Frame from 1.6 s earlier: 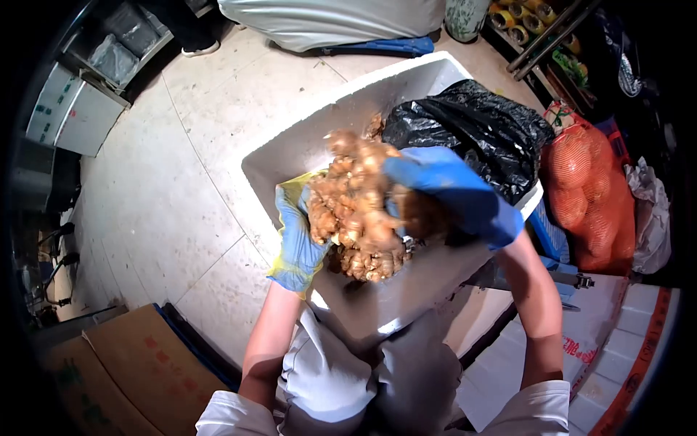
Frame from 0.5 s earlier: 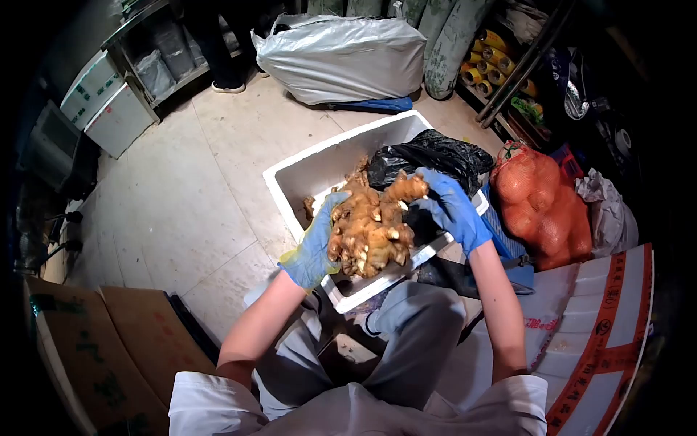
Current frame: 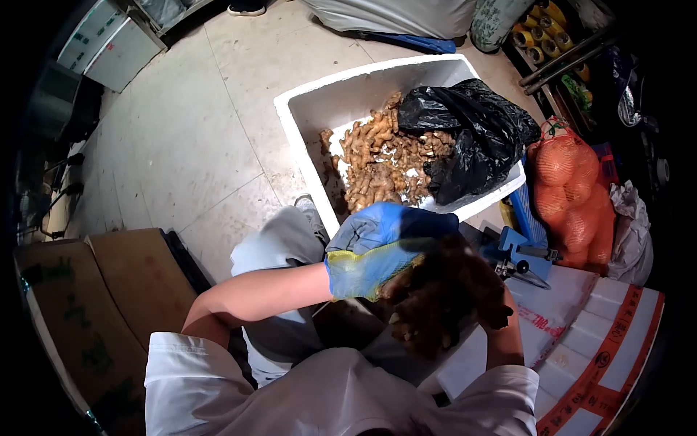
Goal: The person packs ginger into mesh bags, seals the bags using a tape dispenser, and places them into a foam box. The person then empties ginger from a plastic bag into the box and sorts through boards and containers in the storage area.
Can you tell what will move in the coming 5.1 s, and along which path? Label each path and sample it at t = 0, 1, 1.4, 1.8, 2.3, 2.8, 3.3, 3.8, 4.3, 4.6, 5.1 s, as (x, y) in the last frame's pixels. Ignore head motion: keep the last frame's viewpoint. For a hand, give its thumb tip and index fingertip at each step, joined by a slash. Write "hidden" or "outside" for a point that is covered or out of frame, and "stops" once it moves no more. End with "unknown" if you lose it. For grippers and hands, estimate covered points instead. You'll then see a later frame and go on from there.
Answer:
large ginger root cluster: (441, 296) (444, 299) (399, 220) (394, 175) (419, 181) (436, 196) (430, 199) (425, 206) (413, 205) stops
yellow mesh bag: (376, 272) (369, 240) (375, 167) (371, 228) (390, 234) (389, 225) (388, 220) (378, 223) (370, 213) (378, 209) (377, 206)
left hand: (416, 251)/(444, 235) (418, 246)/(437, 240) (379, 159)/(410, 165) (351, 129)/(387, 127) (372, 150)/(393, 134) (398, 180)/(400, 145) (403, 179)/(407, 161) (398, 202)/(407, 182) (386, 194)/(395, 182) (376, 215)/(391, 188) (376, 198)/(379, 166)
right hand: (354, 198)/(357, 205) (376, 177)/(376, 189) (443, 201)/(425, 200) (407, 215)/(383, 193) (463, 226)/(458, 222) (491, 225)/(478, 218) (472, 203)/(460, 206) (436, 231)/(437, 209) (420, 239)/(431, 210) (422, 245)/(430, 213) (443, 237)/(446, 208)

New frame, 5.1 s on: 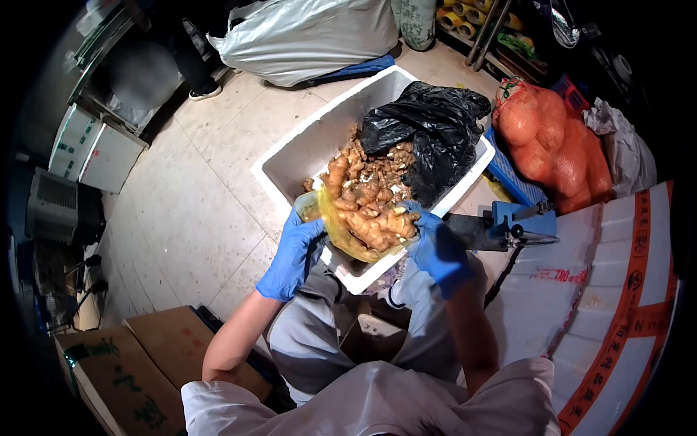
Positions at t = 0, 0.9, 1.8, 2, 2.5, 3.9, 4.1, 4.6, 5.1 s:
large ginger root cluster: (365, 216) (368, 220) (363, 248) (364, 250) (375, 269) (373, 243) (364, 226) (355, 217) (322, 204)
yellow mesh bag: (338, 227) (347, 227) (354, 232) (352, 236) (374, 252) (369, 239) (365, 222) (347, 216) (324, 202)
left hand: (332, 221)/(330, 196) (323, 196)/(342, 184) (331, 199)/(368, 193) (338, 200)/(374, 198) (363, 217)/(386, 216) (347, 204)/(375, 205) (332, 198)/(359, 194) (327, 198)/(353, 193) (308, 202)/(319, 181)
right hand: (405, 232)/(399, 208) (382, 288)/(377, 278) (421, 236)/(414, 218) (399, 217)/(403, 205) (426, 199)/(420, 209) (446, 261)/(448, 261) (428, 252)/(435, 226) (368, 254)/(360, 244) (348, 263)/(353, 238)

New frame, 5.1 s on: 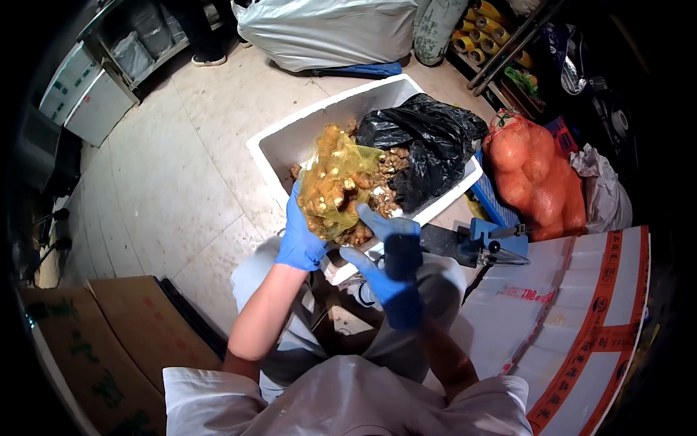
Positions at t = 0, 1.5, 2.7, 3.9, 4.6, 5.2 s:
large ginger root cluster: (335, 185) (352, 184) (415, 231) (444, 244) (427, 280) (413, 252)
yellow mesh bag: (338, 183) (359, 181) (418, 224) (449, 235) (432, 274) (422, 237)
left hand: (323, 180)/(336, 163) (306, 170)/(335, 161) (398, 193)/(399, 186) (378, 186)/(369, 139) (454, 264)/(472, 242) (491, 248)/(491, 222)
right hand: (356, 245)/(369, 221) (396, 210)/(399, 239) (463, 199)/(477, 216) (478, 197)/(486, 214) (470, 253)/(467, 242) (408, 234)/(382, 224)

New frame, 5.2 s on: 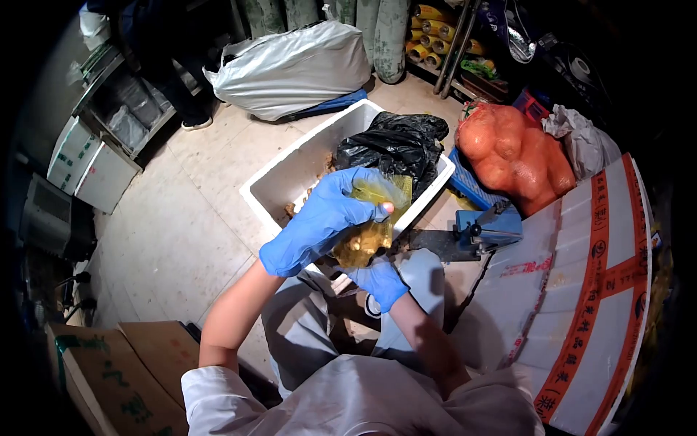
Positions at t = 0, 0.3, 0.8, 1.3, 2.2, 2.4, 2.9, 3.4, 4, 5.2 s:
large ginger root cluster: (365, 240) (363, 243) (381, 224) (371, 244) (341, 239) (348, 242) (342, 203) (395, 180) (456, 251) (454, 224)
yellow mesh bag: (369, 227) (366, 228) (377, 205) (371, 235) (339, 228) (346, 234) (339, 198) (396, 178) (456, 251) (454, 224)
left hand: (391, 209)/(391, 191) (378, 205)/(377, 189) (323, 233)/(329, 136) (383, 201)/(387, 196) (354, 171)/(351, 166) (358, 180)/(360, 172) (338, 140)/(334, 135) (386, 153)/(412, 140) (465, 234)/(465, 233) (469, 216)/(468, 213)
right hand: (375, 233)/(351, 229) (374, 237)/(353, 230) (388, 222)/(374, 210) (380, 231)/(362, 219) (350, 191)/(328, 193) (352, 193)/(331, 196) (402, 198)/(375, 202) (459, 200)/(441, 201) (437, 253)/(463, 249) (465, 237)/(465, 231)

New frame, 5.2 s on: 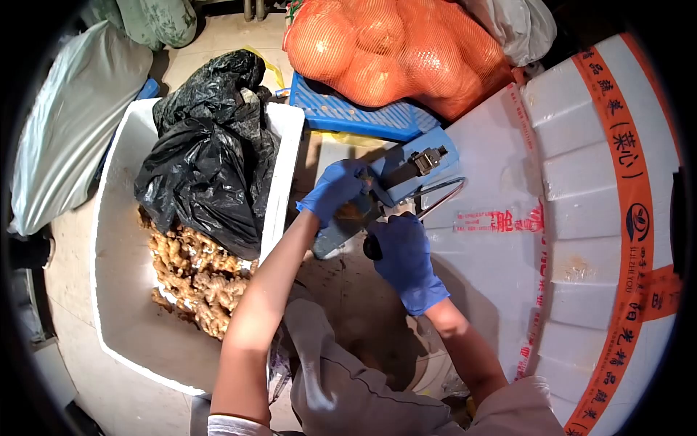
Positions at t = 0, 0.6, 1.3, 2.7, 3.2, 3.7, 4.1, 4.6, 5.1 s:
blue bag sealer with lever: (407, 171) (421, 164) (401, 173) stops
left hand: (368, 184)/(363, 176) (366, 183)/(359, 177) (378, 208)/(380, 202) unknown
right hand: (381, 245)/(376, 237) (298, 256)/(295, 250) (401, 235)/(412, 200) unknown

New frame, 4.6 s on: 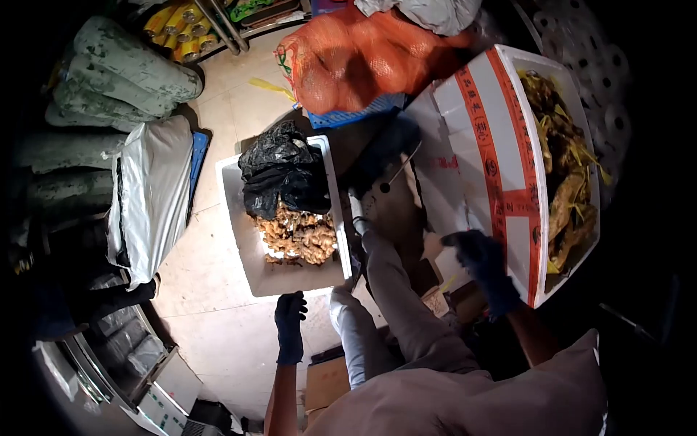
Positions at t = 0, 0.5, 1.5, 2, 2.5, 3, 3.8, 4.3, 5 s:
small cartoon-print stool: (436, 303) (436, 303) (436, 303) (424, 293) (409, 272) stops
flat yellow mesh bag with label: hidden hidden (445, 284) (445, 284) (445, 284) (445, 284) (445, 284) (442, 290) (433, 345)
left hand: (298, 299)/(302, 297) (276, 322)/(276, 322) (333, 315)/(332, 312) (351, 295)/(351, 292) (388, 321)/(388, 320) (418, 337)/(417, 335) (432, 323)/(430, 323) (429, 326)/(427, 327) (440, 347)/(437, 347)
right hand: (462, 242)/(460, 244) (397, 357)/(390, 357) (399, 345)/(390, 347) (394, 298)/(389, 314) (401, 310)/(395, 309) (404, 324)/(401, 320) (424, 317)/(422, 318) (424, 318)/(423, 318) (435, 352)/(429, 351)

